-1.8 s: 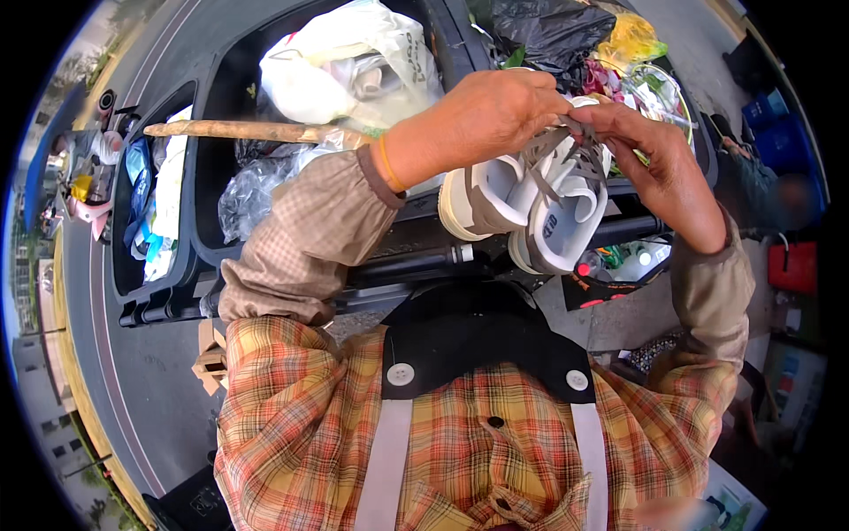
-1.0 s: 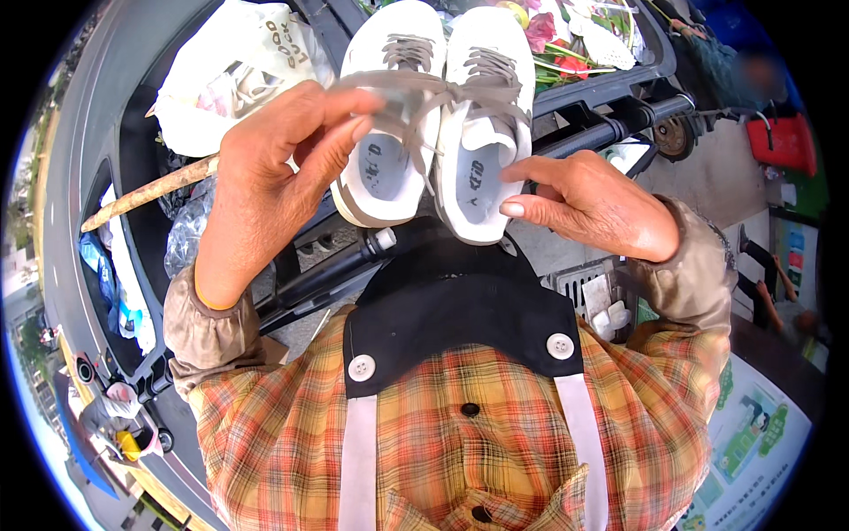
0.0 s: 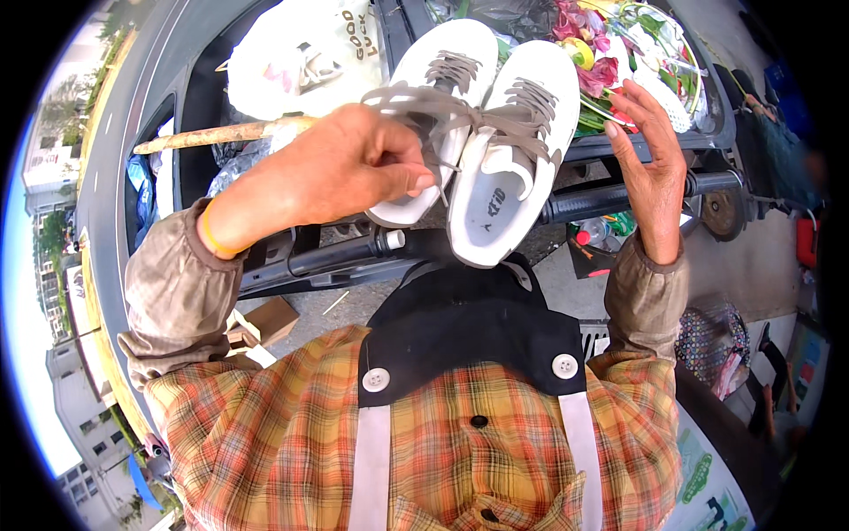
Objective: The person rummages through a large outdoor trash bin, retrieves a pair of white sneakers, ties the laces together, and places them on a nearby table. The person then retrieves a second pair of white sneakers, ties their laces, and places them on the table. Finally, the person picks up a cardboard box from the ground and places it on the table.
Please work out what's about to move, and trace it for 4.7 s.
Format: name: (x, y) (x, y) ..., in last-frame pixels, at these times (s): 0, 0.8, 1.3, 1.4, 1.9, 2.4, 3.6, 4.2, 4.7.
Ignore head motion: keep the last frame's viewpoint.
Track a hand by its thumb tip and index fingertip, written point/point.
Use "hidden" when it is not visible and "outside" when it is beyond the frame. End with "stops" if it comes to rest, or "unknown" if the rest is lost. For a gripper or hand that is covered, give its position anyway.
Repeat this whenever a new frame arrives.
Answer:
pair of white sneakers with brown laces: (475, 133) (478, 142) (473, 157) (470, 173) (483, 205) (531, 282) (641, 408) (638, 359) (657, 335)
left hand: (412, 161)/(399, 161) (366, 195)/(374, 149) (393, 120)/(405, 87) (392, 125)/(402, 75) (384, 170)/(396, 106) (439, 300)/(362, 172) (640, 304)/(662, 264) (619, 308)/(643, 288) (656, 300)/(682, 287)
right hand: (617, 131)/(622, 101) (589, 102)/(586, 71) (620, 125)/(615, 91) (630, 140)/(624, 98) (650, 190)/(666, 147) (741, 236)/(710, 165) (683, 456)/(696, 441) (673, 399)/(665, 390) (727, 402)/(707, 399)

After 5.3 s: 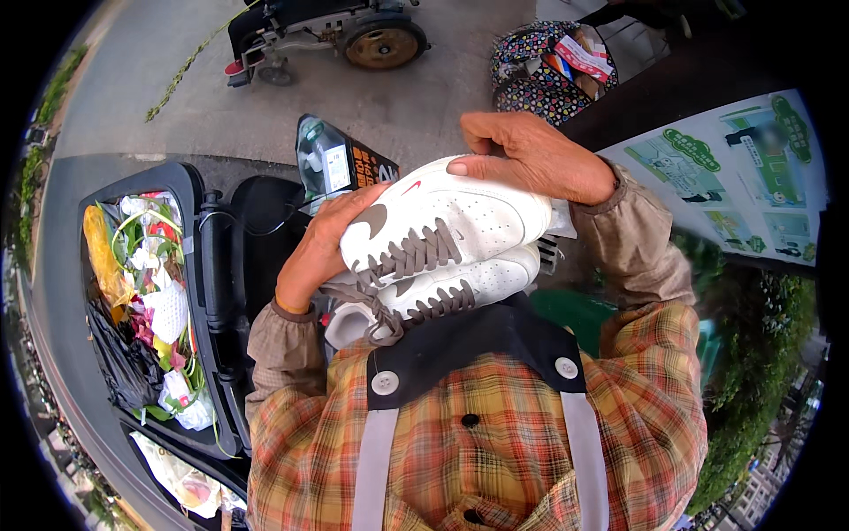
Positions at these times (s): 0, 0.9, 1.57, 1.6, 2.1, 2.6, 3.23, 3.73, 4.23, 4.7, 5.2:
pair of white sneakers with brown laces: (438, 250) (482, 137) (496, 117) (495, 117) (507, 112) (516, 104) (515, 106) (570, 87) (493, 84) (464, 54) (480, 16)
small scrap of clear tape: hidden hidden hidden hidden hidden hidden hidden (586, 63) (610, 61) (606, 44) (606, 58)
left hand: (381, 239)/(387, 184) (438, 118)/(443, 92) (451, 165)/(454, 103) (450, 168)/(453, 107) (477, 147)/(468, 113) (475, 145)/(482, 104) (473, 154)/(490, 118) (547, 121)/(560, 109) (471, 87)/(460, 70) (426, 53)/(437, 47) (458, 11)/(465, 13)
right hand: (471, 147)/(496, 141) (513, 93)/(482, 97) (510, 84)/(477, 80) (509, 82)/(476, 78) (567, 48)/(536, 37) (552, 67)/(547, 56) (644, 68)/(640, 74) (598, 74)/(602, 70) (613, 66)/(619, 63) (612, 47)/(619, 48) (601, 56)/(605, 58)

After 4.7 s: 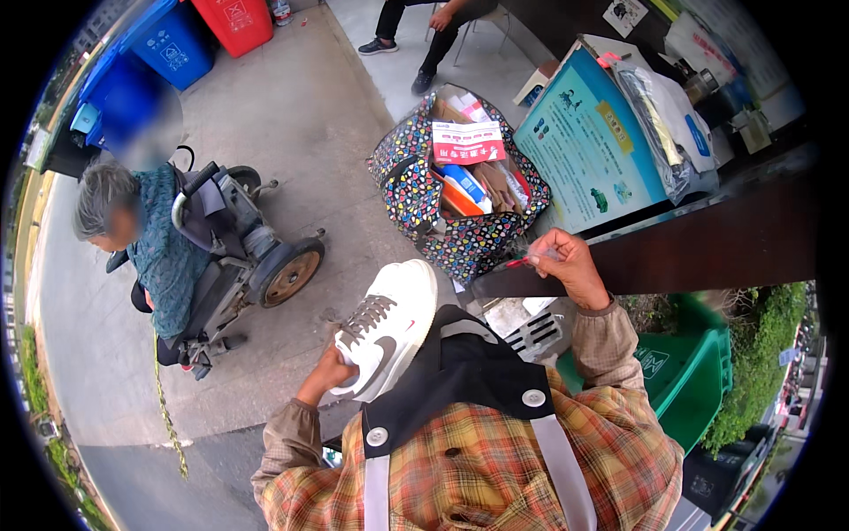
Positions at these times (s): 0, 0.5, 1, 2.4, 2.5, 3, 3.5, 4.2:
pair of white sneakers with brown laces: (385, 329) (353, 236) (357, 158) hidden hidden hidden hidden hidden
small scrap of clear tape: (524, 260) (518, 227) (503, 241) outside outside hidden hidden hidden
left hand: (360, 370)/(358, 342) (333, 262)/(337, 244) (347, 154)/(347, 156) (506, 314)/(511, 323) (507, 312)/(510, 319) (531, 374)/(530, 378) (573, 449)/(569, 450) outside
right hand: (532, 259)/(541, 255) (511, 230)/(517, 228) (509, 242)/(513, 243) outside outside outside outside outside

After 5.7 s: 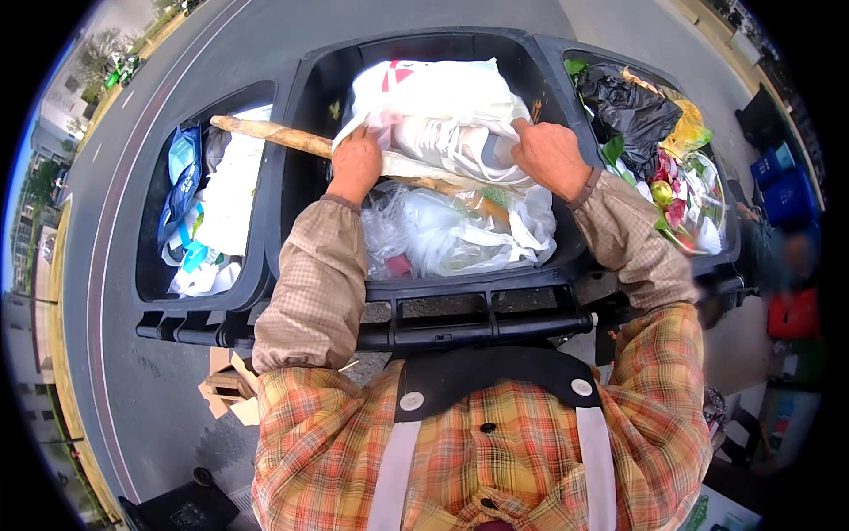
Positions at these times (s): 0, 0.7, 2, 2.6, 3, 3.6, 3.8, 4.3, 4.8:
white and grey sneaker with white laces: (462, 146) (479, 153) (464, 224) (452, 246) (512, 196) (665, 203) stops
white and grey sneaker with white laces: hidden hidden hidden hidden hidden (476, 119) (476, 119) (470, 101) (527, 85)
white plastic bag with printed lettering: (435, 109) (443, 166) (443, 166) (443, 166) (443, 166) (440, 121) (433, 125) (441, 114) (431, 104)
left hand: (375, 145)/(375, 133) (405, 138)/(415, 130) (456, 248)/(486, 228) (461, 286)/(483, 268) (469, 251)/(502, 230) (430, 78)/(454, 63) (448, 116)/(452, 106) (450, 117)/(438, 76) (417, 114)/(405, 94)
right hand: (523, 143)/(524, 129) (567, 182)/(561, 164) (532, 221)/(533, 203) (534, 242)/(524, 212) (617, 204)/(608, 169) (685, 219)/(699, 204) (551, 166)/(541, 154) (498, 130)/(505, 97) (516, 94)/(543, 80)

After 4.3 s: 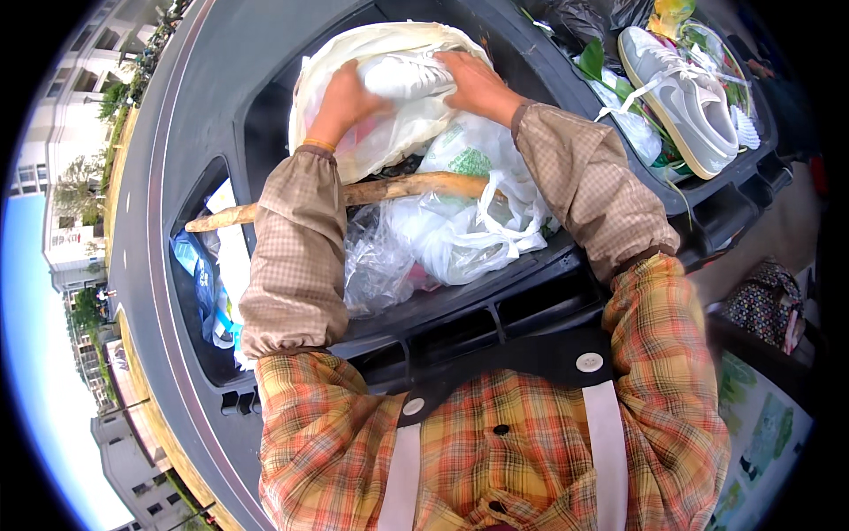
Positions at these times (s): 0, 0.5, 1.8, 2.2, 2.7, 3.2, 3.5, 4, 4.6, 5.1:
white and grey sneaker with white laces: (679, 101) (679, 101) (679, 101) (679, 101) (679, 101) (679, 101) (679, 101) (679, 101) (722, 114) (749, 135)
white and grey sneaker with white laces: (405, 76) (450, 31) (555, 16) (632, 95) (641, 93) (650, 111) (653, 117) (625, 66) (664, 130) (664, 130)
white plastic bag with printed lettering: (385, 104) (373, 95) (371, 95) (396, 90) (404, 98) stops
left hand: (394, 103)/(360, 67) (361, 117)/(341, 101) (415, 145)/(409, 138) (404, 136)/(400, 133) (543, 168)/(541, 91) (568, 159)/(550, 63) (563, 163)/(544, 64) (538, 87)/(596, 103) (536, 98)/(524, 79) (730, 43)/(723, 62)
right hand: (452, 90)/(440, 51) (444, 47)/(467, 14) outside (705, 96)/(703, 67) (703, 99)/(709, 92) (740, 117)/(717, 92) (731, 123)/(709, 93) unknown

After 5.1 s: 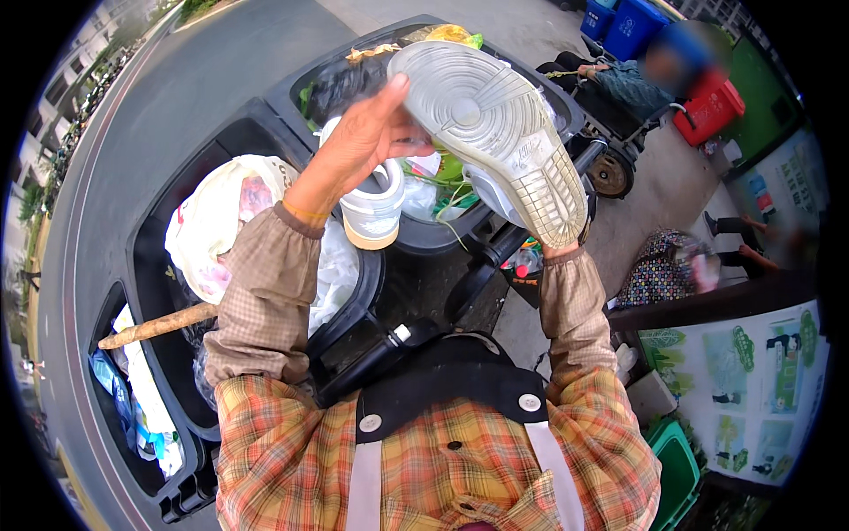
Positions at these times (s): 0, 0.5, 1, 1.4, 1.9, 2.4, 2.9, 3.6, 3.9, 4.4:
white and grey sneaker with white laces: (497, 137) (502, 127) (586, 148) (570, 159) (544, 120) (440, 217) stops
white and grey sneaker with white laces: (367, 192) (367, 192) (367, 192) (364, 184) (439, 215) (358, 201) (364, 226) (374, 214) (375, 225) (366, 222)
left hand: (397, 78)/(432, 92) (389, 54)/(425, 59) (282, 188)/(282, 178) (364, 171)/(347, 189) (445, 229)/(428, 217) (327, 271)/(326, 267) (366, 167)/(361, 162) (351, 151)/(361, 148) (367, 159)/(370, 155) (382, 212)/(366, 207)
right hand: (537, 169)/(520, 141) (582, 162)/(555, 140) (644, 183)/(623, 164) (635, 186)/(612, 171) (587, 113)/(572, 93) (341, 256)/(357, 241) (387, 238)/(385, 214) (382, 161)/(384, 163) (398, 182)/(395, 160) (406, 167)/(401, 162)

